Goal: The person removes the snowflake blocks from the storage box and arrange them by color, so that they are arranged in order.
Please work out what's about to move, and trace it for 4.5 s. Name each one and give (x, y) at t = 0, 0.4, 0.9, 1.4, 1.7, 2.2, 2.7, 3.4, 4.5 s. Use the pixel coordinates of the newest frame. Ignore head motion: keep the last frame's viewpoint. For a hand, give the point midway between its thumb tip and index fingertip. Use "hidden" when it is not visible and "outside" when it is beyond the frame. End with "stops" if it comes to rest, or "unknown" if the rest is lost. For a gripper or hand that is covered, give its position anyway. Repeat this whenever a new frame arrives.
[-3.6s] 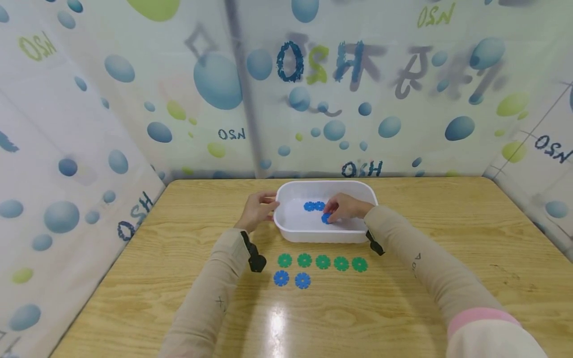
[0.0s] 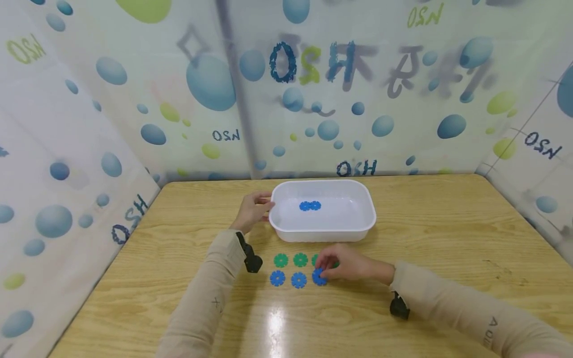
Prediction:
right hand: (314, 274) (314, 275) (313, 277) (313, 268) (312, 240) (306, 203) (302, 192) (304, 200) (305, 210)

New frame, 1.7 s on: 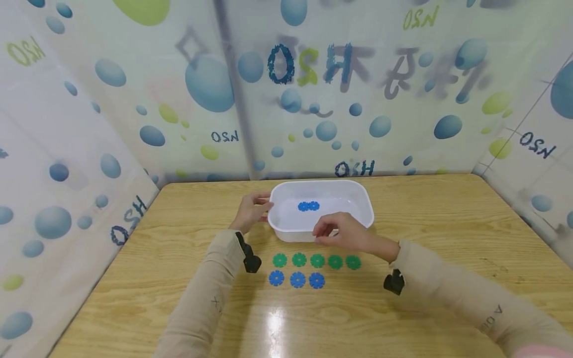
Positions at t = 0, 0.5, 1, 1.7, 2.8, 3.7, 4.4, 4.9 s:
blue snowflake block: (314, 206) (314, 206) (314, 206) (314, 206) (307, 210) (305, 214) stops
right hand: (311, 240) (305, 203) (300, 192) (302, 201) (303, 210) stops

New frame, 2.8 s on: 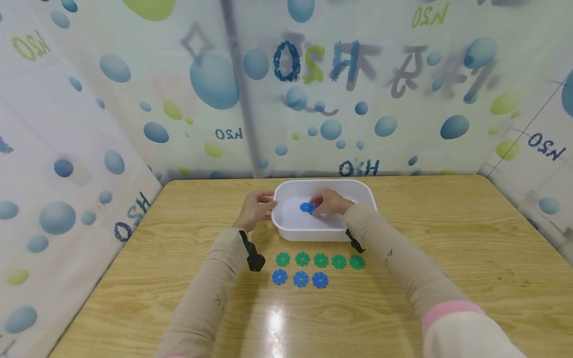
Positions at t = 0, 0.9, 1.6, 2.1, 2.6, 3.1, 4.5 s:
blue snowflake block: (312, 209) (309, 214) (311, 215) (313, 216) (315, 214) (328, 219) (341, 279)
right hand: (307, 209) (307, 215) (308, 213) (307, 213) (310, 212) (323, 216) (335, 274)

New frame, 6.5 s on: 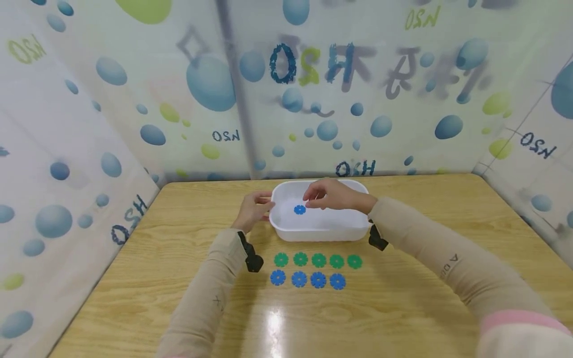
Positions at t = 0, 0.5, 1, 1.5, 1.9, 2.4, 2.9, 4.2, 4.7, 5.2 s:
blue snowflake block: (300, 210) (300, 210) (300, 210) (300, 210) (300, 210) (300, 210) (299, 210) (301, 214) (304, 208) (309, 192)
right hand: (301, 205) (299, 189) (301, 186) (297, 188) (294, 189) (294, 202) (293, 209) (295, 213) (300, 206) (304, 190)

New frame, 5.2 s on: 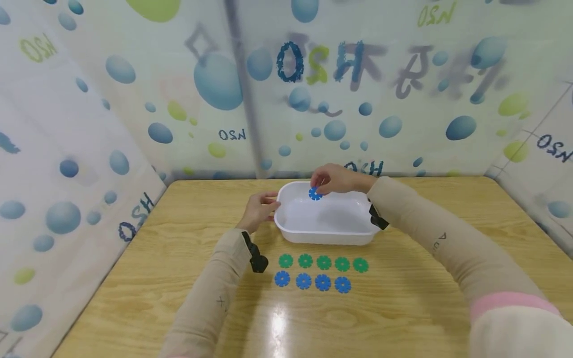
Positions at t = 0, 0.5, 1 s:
blue snowflake block: (315, 193) (335, 221) (360, 273)
right hand: (310, 191) (331, 218) (354, 268)

